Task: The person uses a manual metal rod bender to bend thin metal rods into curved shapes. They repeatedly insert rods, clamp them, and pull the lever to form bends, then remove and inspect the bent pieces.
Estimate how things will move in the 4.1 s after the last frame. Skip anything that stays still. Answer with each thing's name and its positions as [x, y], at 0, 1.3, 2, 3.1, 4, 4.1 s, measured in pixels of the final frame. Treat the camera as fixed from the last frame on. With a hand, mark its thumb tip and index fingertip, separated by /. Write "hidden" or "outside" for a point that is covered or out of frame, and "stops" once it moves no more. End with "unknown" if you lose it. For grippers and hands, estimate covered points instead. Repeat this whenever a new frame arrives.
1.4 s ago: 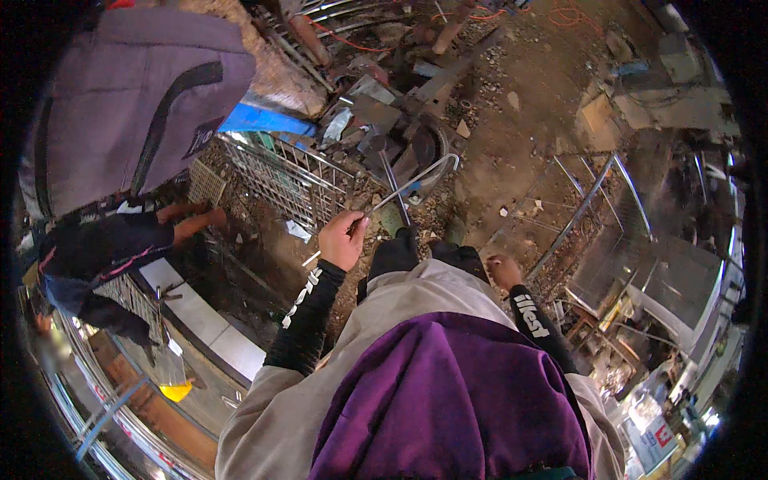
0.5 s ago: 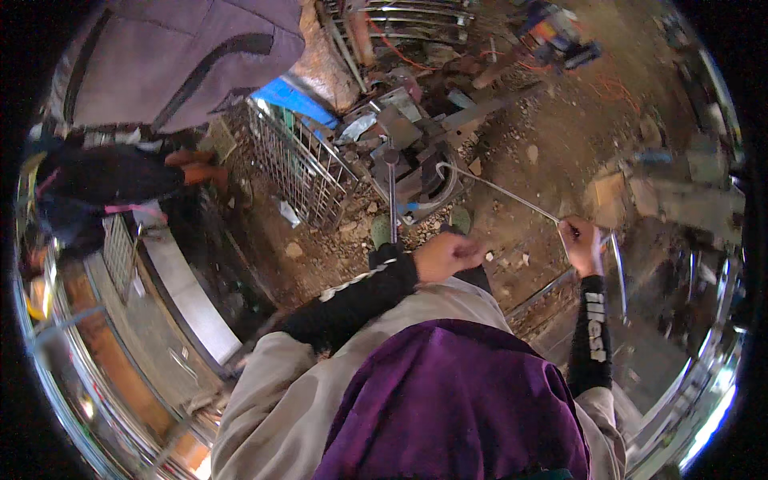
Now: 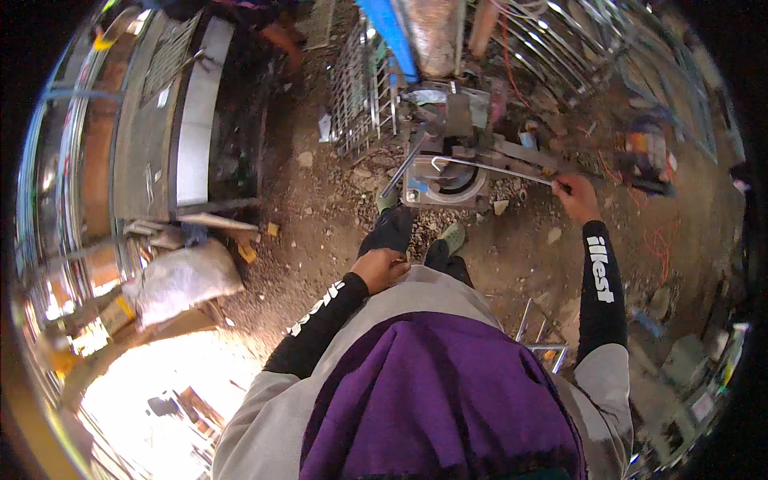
thin metal rod with hooked end: [494, 170] [485, 189] [478, 189] [491, 170] [499, 171] [504, 171]
left hand: [407, 267]/[403, 262] [404, 271]/[394, 261] [403, 265]/[394, 259] [370, 265]/[362, 256] [351, 240]/[346, 233] [349, 239]/[344, 232]
right hand: [555, 185]/[559, 181] [522, 229]/[524, 235] [511, 230]/[512, 236] [540, 176]/[542, 177] [549, 173]/[551, 171] [557, 179]/[557, 173]

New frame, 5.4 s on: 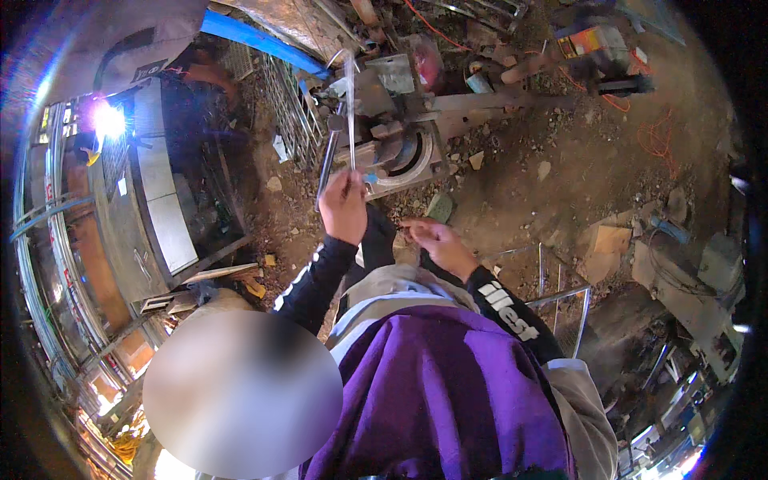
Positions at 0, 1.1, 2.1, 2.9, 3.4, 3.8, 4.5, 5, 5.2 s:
thin metal rod with hooked end: [352, 138] [320, 179] [338, 163] [335, 162] [335, 166] [333, 167] [324, 173] stops
left hand: [360, 170]/[366, 170] [299, 188]/[304, 178] [317, 172]/[316, 169] [314, 168]/[315, 165] [312, 175]/[312, 169] [309, 175]/[310, 171] [302, 180]/[303, 176] stops
right hand: [412, 229]/[404, 223] [490, 249]/[491, 250] [428, 271]/[434, 275] [422, 266]/[426, 268] [420, 259]/[425, 264] [419, 216]/[425, 218] [313, 207]/[316, 210] stops

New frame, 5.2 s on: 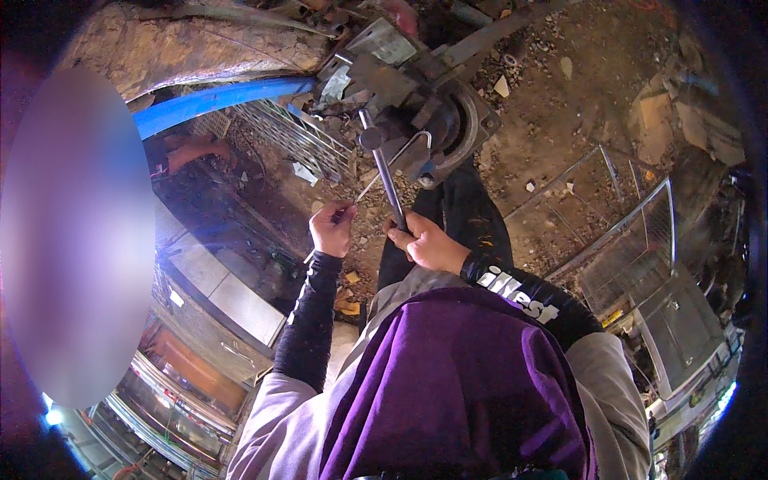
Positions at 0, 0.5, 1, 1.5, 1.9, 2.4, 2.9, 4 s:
round steel clamp handle of the bender: [385, 175] [398, 173] [422, 131] [420, 100] stops
long flat steel bending lever: [494, 32] [494, 32] [494, 32] [494, 32] [494, 32] [494, 32] [500, 30] [513, 45]
left hand: [353, 208]/[349, 204] [352, 209]/[351, 203] [356, 206]/[354, 202] [358, 207]/[355, 202] [357, 206]/[356, 202] [360, 202]/[355, 205] [354, 206]/[349, 213] [355, 52]/[351, 47]
right hand: [391, 232]/[389, 227] [411, 220]/[419, 219] [476, 117]/[483, 114] [451, 54]/[456, 52] [449, 48]/[455, 55] [440, 44]/[449, 53] [525, 29]/[517, 2] [554, 41]/[540, 19]

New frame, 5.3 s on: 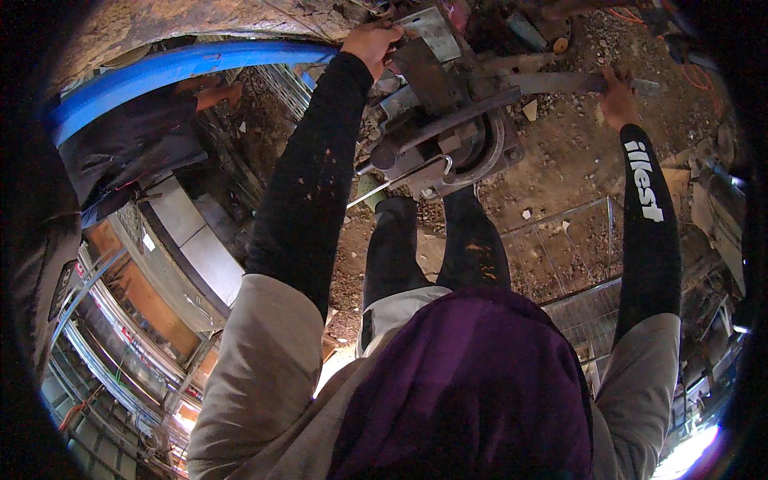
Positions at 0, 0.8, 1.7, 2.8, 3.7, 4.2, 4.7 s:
round steel clamp handle of the bender: [448, 122] [448, 122] [448, 122] [448, 122] [461, 83] [466, 76] [471, 72]
long flat steel bending lever: [564, 83] [561, 82] [571, 99] [561, 129] [549, 162] [547, 172] [545, 179]
left hand: [403, 16]/[398, 28] [396, 29]/[391, 28] [413, 23]/[406, 25] [351, 99]/[352, 91] [453, 82]/[413, 52] [456, 78]/[414, 46] [457, 78]/[414, 47]
right hand: [607, 92]/[602, 66] [601, 93]/[593, 67] [609, 113]/[610, 86] [600, 163]/[612, 142] [576, 209]/[582, 205] [566, 219]/[575, 213] [563, 228]/[570, 219]

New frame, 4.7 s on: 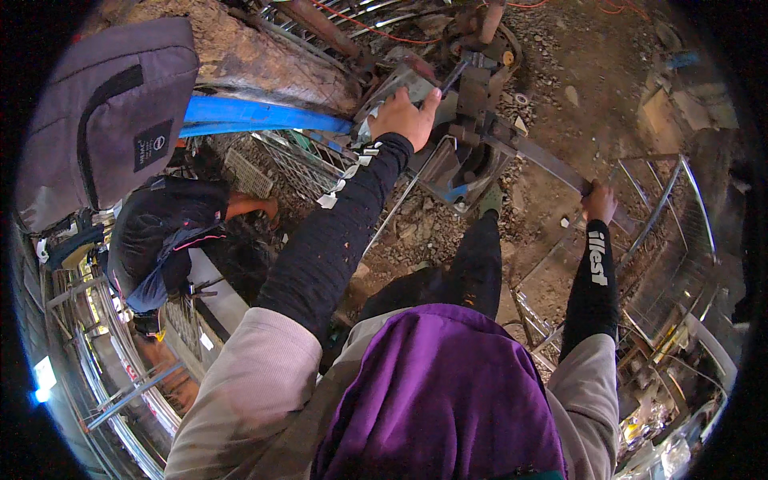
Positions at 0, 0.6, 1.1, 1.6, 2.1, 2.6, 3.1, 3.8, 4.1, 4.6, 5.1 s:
round steel clamp handle of the bender: [444, 86] [444, 87] [443, 86] [442, 84] [442, 80] [447, 81] [443, 89] [440, 110] stops
long flat steel bending lever: [554, 166] [555, 171] [555, 175] [553, 179] [553, 184] [555, 181] [557, 145] [566, 115] stops
left hand: [436, 94]/[400, 92] [439, 92]/[401, 86] [439, 86]/[401, 82] [438, 86]/[400, 81] [439, 81]/[398, 77] [448, 86]/[418, 74] [473, 66]/[466, 76] [384, 197]/[374, 197] [410, 212]/[406, 215] stops
right hand: [591, 197]/[592, 186] [591, 204]/[591, 195] [588, 210]/[591, 200] [583, 217]/[586, 205] [582, 221]/[584, 211] [582, 223]/[587, 209] [591, 159]/[593, 151] [546, 89]/[530, 83] [502, 59]/[486, 64] [542, 64]/[523, 62] [434, 46]/[438, 53]

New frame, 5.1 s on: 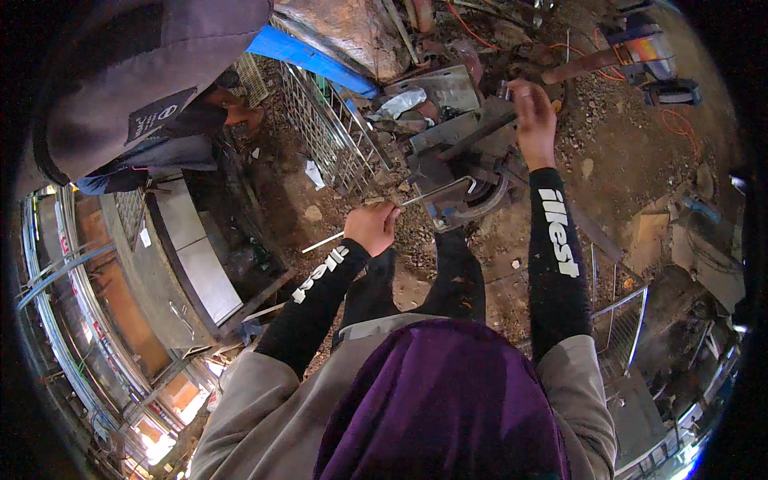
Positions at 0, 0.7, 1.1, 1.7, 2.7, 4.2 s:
round steel clamp handle of the bender: [473, 137] [462, 151] [459, 177] [477, 148] [483, 153] [483, 153]
long flat steel bending lever: [574, 214] [574, 214] [574, 214] [574, 214] [573, 121] [580, 145]
right hand: [513, 88]/[510, 92] [475, 120]/[501, 133] [482, 183]/[494, 204] [504, 114]/[514, 129] [539, 136]/[540, 114] [456, 69]/[452, 71]

